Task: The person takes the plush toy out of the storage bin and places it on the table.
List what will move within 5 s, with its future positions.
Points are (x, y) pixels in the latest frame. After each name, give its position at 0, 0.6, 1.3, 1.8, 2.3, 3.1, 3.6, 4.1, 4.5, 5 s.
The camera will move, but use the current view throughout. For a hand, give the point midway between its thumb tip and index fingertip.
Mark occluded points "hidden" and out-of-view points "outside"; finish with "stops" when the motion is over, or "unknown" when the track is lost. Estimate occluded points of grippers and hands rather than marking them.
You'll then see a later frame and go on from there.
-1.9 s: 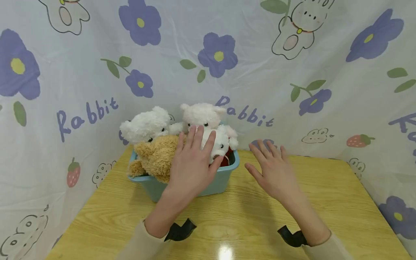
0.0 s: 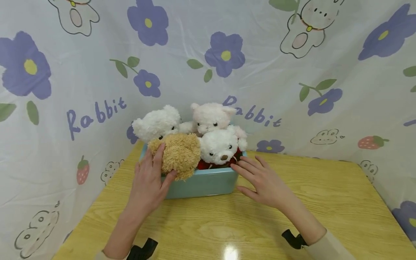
light blue plastic storage bin: (194, 176) (206, 171) (213, 171) stops
white teddy bear in red hoodie: (220, 155) (220, 155) (220, 155) (220, 155) (230, 153) (231, 152) (235, 146) (247, 130) (282, 112) (307, 125)
left hand: (166, 156) (174, 150) (183, 149) (183, 150) unknown
right hand: (227, 175) (236, 177) (242, 178) (233, 154) (224, 150) (224, 150) (231, 141) (252, 125) (299, 101) (323, 111)

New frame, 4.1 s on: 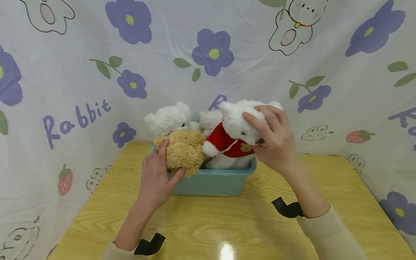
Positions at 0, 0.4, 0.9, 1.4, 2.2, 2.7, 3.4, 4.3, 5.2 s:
white teddy bear in red hoodie: (235, 139) (272, 118) (298, 127) (301, 134) (288, 151) (280, 157) (274, 164) stops
right hand: (243, 126) (290, 100) (313, 110) (315, 113) (290, 133) (277, 138) (265, 145) stops

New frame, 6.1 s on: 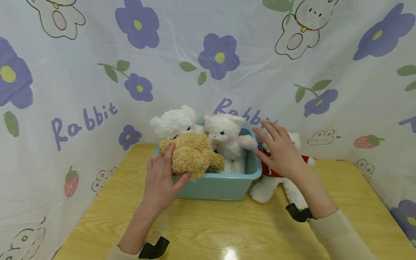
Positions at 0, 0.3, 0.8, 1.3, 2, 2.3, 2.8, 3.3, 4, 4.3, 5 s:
pale pink plush bear: (228, 144) (228, 144) (228, 144) (227, 144) (228, 144) (228, 144) (230, 141) (235, 136) (243, 130) (250, 122) (263, 120)
right hand: (246, 140) (232, 140) (224, 135) (213, 133) (210, 134) (213, 134) (220, 131) (232, 123) (249, 114) (257, 108) (275, 105)

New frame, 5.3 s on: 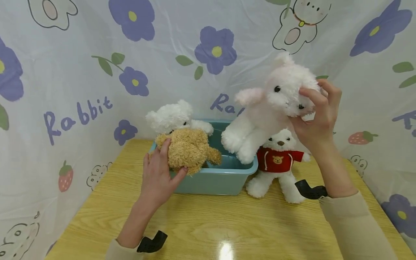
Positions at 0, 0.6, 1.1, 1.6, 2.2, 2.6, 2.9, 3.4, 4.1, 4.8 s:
pale pink plush bear: (272, 110) (291, 114) (307, 118) (303, 139) (294, 169) (287, 184) (284, 193) (282, 197) stops

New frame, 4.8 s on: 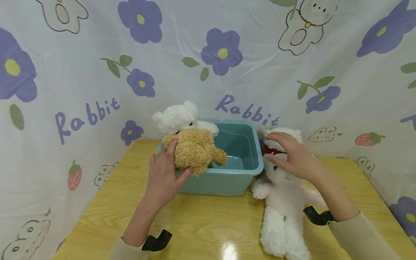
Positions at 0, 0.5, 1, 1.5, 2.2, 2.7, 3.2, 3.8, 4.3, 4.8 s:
brown teddy bear: (194, 150) (194, 150) (194, 150) (189, 152) (197, 149) (216, 147) (236, 140) (278, 123) (319, 119) (355, 129)
left hand: (180, 153) (171, 156) (155, 160) (153, 165) (160, 161) (169, 160) (170, 160) unknown
right hand: (260, 148) (228, 144) (205, 150) (185, 161) (196, 154) (215, 148) (243, 132) (301, 112) (347, 104) (393, 110)

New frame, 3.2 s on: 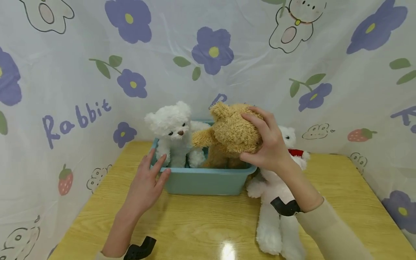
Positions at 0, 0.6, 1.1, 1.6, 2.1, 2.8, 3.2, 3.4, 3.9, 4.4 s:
brown teddy bear: (229, 139) (270, 122) (311, 117) (346, 126) (363, 138) (348, 161) (341, 168) (337, 170) (330, 176) (326, 179)
right hand: (235, 132) (292, 111) (337, 102) (382, 107) (393, 122) (355, 140) (346, 145) (344, 145) (330, 146) (325, 146)

